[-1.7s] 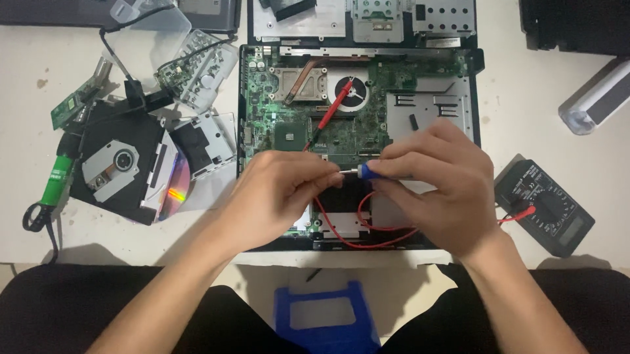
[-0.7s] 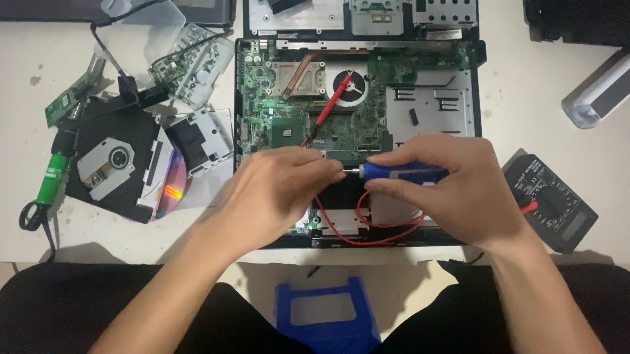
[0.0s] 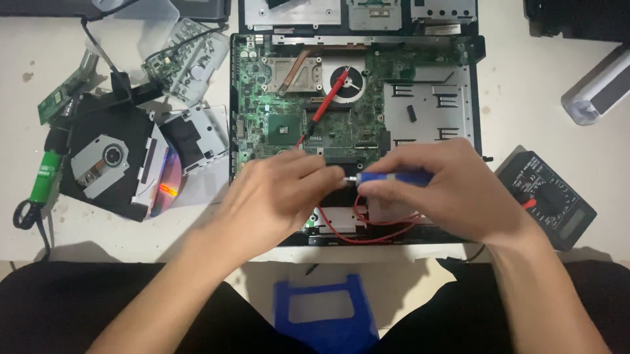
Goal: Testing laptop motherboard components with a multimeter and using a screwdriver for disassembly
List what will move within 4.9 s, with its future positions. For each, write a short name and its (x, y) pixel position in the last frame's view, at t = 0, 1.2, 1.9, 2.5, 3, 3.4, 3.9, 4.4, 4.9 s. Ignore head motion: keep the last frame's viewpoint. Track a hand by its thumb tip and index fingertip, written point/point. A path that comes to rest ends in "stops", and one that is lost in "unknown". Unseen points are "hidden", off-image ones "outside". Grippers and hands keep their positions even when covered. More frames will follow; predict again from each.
blue-handled screwdriver: (398, 179) (401, 173) (391, 179) (410, 175) (389, 187) (400, 170) (429, 164) (411, 169) (403, 173)
thin metal screwdriver bit: (346, 180) (347, 172) (345, 178) (342, 176) (342, 182) (341, 169) (332, 162) (335, 168) (334, 173)
left hand: (318, 170)/(331, 179) (321, 174)/(328, 174) (310, 176)/(335, 170) (305, 187)/(325, 170) (299, 183)/(329, 175) (312, 180)/(329, 166) (304, 166)/(317, 157) (304, 165)/(318, 163) (312, 172)/(322, 162)
right hand: (364, 191)/(360, 186) (368, 188)/(372, 162) (357, 193)/(362, 171) (371, 184)/(371, 188) (362, 166)/(404, 210) (374, 188)/(373, 162) (404, 166)/(398, 158) (386, 171)/(379, 164) (375, 171)/(369, 173)

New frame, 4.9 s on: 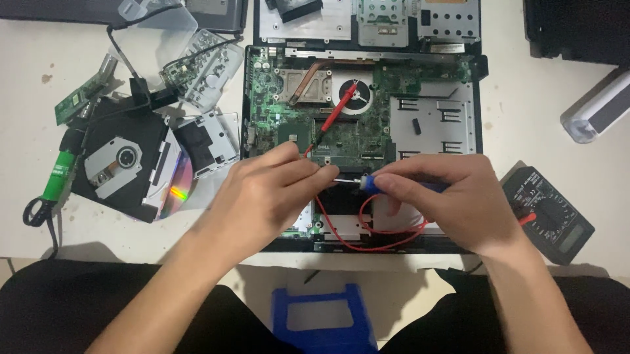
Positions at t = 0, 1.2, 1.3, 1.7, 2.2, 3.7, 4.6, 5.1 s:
blue-handled screwdriver: (409, 184) (401, 187) (455, 170) (404, 183) (404, 183) (404, 192) (386, 202) (533, 87)
thin metal screwdriver bit: (344, 181) (346, 185) (318, 159) (343, 176) (345, 178) (346, 193) (338, 198) (379, 172)
left hand: (322, 180)/(331, 170) (315, 189)/(336, 186) (293, 165)/(313, 163) (328, 188)/(334, 173) (332, 189)/(335, 176) (340, 200)/(334, 190) (306, 190)/(327, 189) (454, 139)/(477, 135)
right hand: (383, 181)/(376, 182) (371, 202)/(375, 179) (413, 174)/(430, 154) (372, 194)/(377, 173) (372, 192)/(379, 175) (370, 195)/(368, 204) (347, 202)/(354, 204) (596, 30)/(544, 52)

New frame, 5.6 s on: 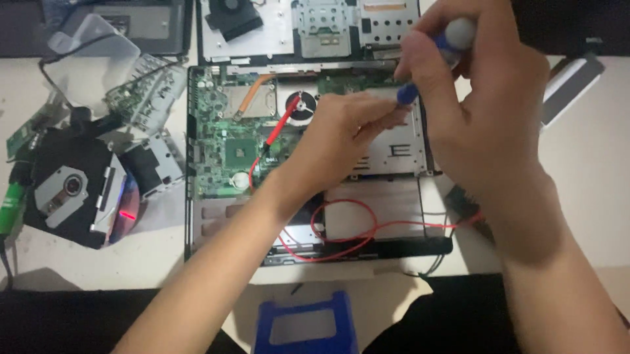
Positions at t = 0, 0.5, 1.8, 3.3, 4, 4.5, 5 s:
blue-handled screwdriver: (439, 57) (458, 66) outside outside (199, 34) hidden hidden
thin metal screwdriver bit: (355, 148) (400, 113) (211, 57) (195, 70) (215, 69) stops
left hand: (405, 116)/(396, 128) (387, 134)/(390, 119) (220, 94)/(220, 85) (222, 92)/(220, 86) stops
right hand: (413, 35)/(422, 33) (413, 73)/(454, 37) outside outside outside (175, 40)/(199, 31) (145, 22)/(180, 27)

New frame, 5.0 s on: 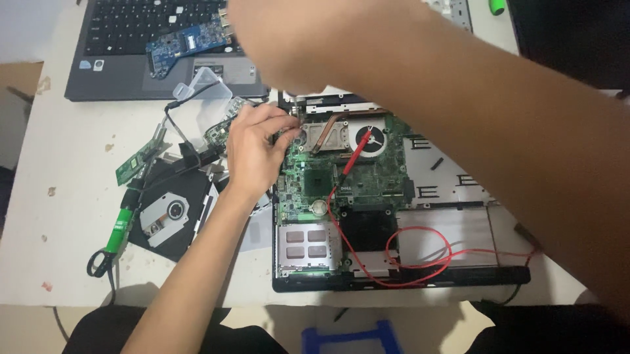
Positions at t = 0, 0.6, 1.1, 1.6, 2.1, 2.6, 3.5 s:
left hand: (300, 129)/(300, 125) (300, 130)/(305, 116) (303, 129)/(304, 120) (321, 146)/(309, 124) stops
right hand: (253, 75)/(283, 78) (317, 57)/(315, 60) (241, 82)/(297, 83) (291, 49)/(298, 44) (293, 61)/(292, 75) (302, 66)/(304, 69) (268, 76)/(272, 77)

